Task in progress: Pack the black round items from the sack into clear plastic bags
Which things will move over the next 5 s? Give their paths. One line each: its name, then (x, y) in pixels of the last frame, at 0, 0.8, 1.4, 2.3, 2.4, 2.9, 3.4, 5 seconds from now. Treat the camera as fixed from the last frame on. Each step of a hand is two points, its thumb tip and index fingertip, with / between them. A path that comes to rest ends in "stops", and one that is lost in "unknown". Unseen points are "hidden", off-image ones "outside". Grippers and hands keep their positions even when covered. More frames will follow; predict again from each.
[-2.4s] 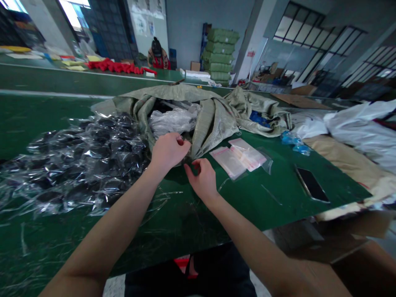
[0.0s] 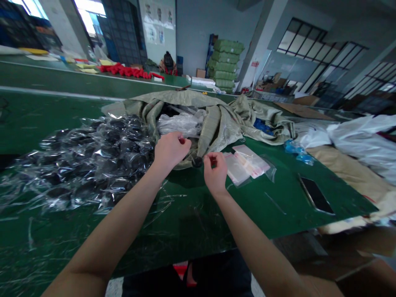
small clear plastic bag: (197, 153) (212, 145) (209, 155) (202, 162) (200, 163) (207, 170) stops
black round item: (197, 162) (216, 158) (211, 164) (201, 168) (199, 169) (208, 172) stops
left hand: (185, 142)/(184, 146) (203, 144)/(203, 145) (204, 144)/(203, 146) (199, 153)/(195, 158) (195, 151)/(191, 158) (209, 160)/(207, 160) (209, 161)/(208, 161) (198, 142)/(198, 145)
right hand: (207, 157)/(206, 159) (228, 145)/(227, 147) (223, 151)/(223, 153) (214, 154)/(213, 157) (213, 155)/(211, 158) (210, 159)/(209, 160) (211, 160)/(208, 160) (213, 159)/(211, 161)

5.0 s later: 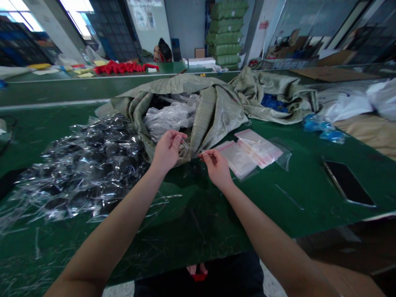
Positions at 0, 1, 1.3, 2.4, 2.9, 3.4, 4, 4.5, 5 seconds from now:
small clear plastic bag: (197, 166) (206, 166) (196, 166) (187, 169) (189, 170) (191, 171) stops
black round item: (198, 168) (207, 169) (197, 169) (189, 172) (190, 172) stops
left hand: (183, 136)/(184, 139) (204, 168)/(202, 169) (190, 162)/(186, 165) (178, 163)/(174, 165) (178, 163)/(174, 165) unknown
right hand: (204, 154)/(203, 157) (216, 148)/(215, 151) (211, 148)/(211, 151) (197, 168)/(196, 170) (200, 168)/(199, 168) (201, 160)/(201, 159) (201, 164)/(200, 163) stops

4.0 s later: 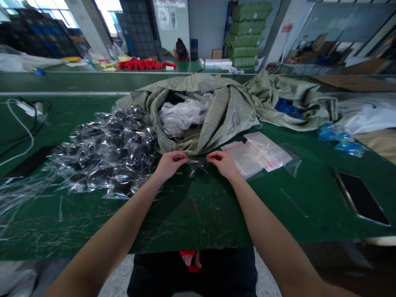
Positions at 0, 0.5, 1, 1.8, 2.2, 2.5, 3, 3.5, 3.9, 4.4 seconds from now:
left hand: (190, 160)/(188, 159) (185, 149)/(186, 164) (189, 155)/(189, 160) (193, 162)/(191, 166) (193, 163)/(193, 167) (193, 164)/(193, 167) (193, 164)/(190, 168) (193, 166)/(189, 167) (190, 166)/(191, 168) (190, 163)/(190, 165)
right hand: (208, 159)/(207, 158) (209, 159)/(207, 158) (208, 158)/(206, 158) (210, 153)/(214, 160) (207, 162)/(212, 159) (206, 164)/(211, 160) (207, 163)/(211, 159) (206, 164)/(210, 159) (203, 166)/(207, 161) (205, 162)/(211, 157)

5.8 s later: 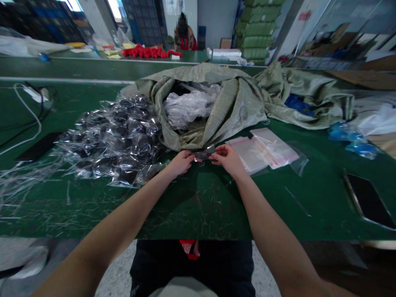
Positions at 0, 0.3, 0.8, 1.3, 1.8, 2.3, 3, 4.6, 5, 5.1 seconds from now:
large translucent white plastic bag: (191, 106) (191, 106) (191, 106) (191, 106) (191, 106) (191, 106) (191, 106) (191, 106) (186, 97) (186, 97)
left hand: (197, 156)/(195, 157) (198, 157)/(197, 158) (198, 157)/(198, 159) (200, 156)/(199, 157) (200, 152)/(200, 155) (204, 157)/(199, 159) (204, 157)/(197, 159) (188, 136)/(188, 138) (180, 97)/(177, 92) (179, 96)/(175, 90)
right hand: (211, 155)/(217, 150) (211, 155)/(216, 151) (211, 155)/(215, 151) (211, 156)/(214, 150) (216, 152)/(217, 149) (219, 148)/(218, 147) (214, 151)/(212, 149) (233, 146)/(233, 145) stops

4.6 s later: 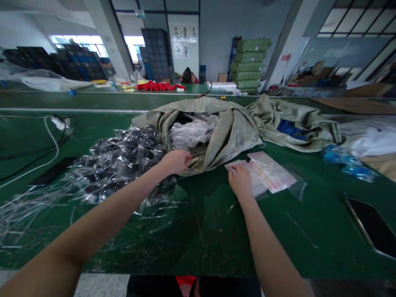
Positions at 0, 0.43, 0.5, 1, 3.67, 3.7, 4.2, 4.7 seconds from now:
large translucent white plastic bag: (193, 132) (188, 126) (188, 126) (196, 137) (191, 114) (192, 110) (198, 109) (191, 114)
left hand: (190, 162)/(189, 162) (183, 126)/(180, 122) (183, 125)/(179, 120) (197, 155)/(199, 158) (162, 67)/(169, 76) (163, 66)/(170, 75) (186, 119)/(186, 124) (168, 79)/(174, 85)
right hand: (232, 170)/(231, 168) (231, 170)/(229, 167) (232, 169)/(229, 166) (223, 166)/(221, 162) (192, 76)/(196, 87) (192, 70)/(197, 82) (197, 52)/(204, 64) (194, 73)/(203, 80)

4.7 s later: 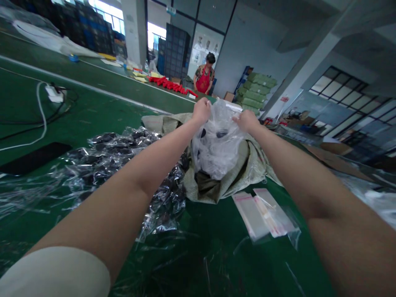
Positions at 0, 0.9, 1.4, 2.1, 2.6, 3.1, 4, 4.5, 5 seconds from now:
large translucent white plastic bag: (217, 142) (222, 140) (224, 138) (223, 138) (222, 137) (223, 141) (227, 152) (228, 150) (224, 148)
left hand: (209, 105)/(212, 111) (212, 98)/(210, 107) (210, 99)/(207, 107) (214, 85)/(211, 95) unknown
right hand: (235, 109)/(239, 116) (252, 108)/(252, 118) (255, 89)/(256, 102) (254, 83)/(256, 98) (239, 103)/(241, 110) (231, 116)/(238, 123) (233, 147)/(241, 151) (237, 141)/(241, 146) (243, 133)/(246, 140)

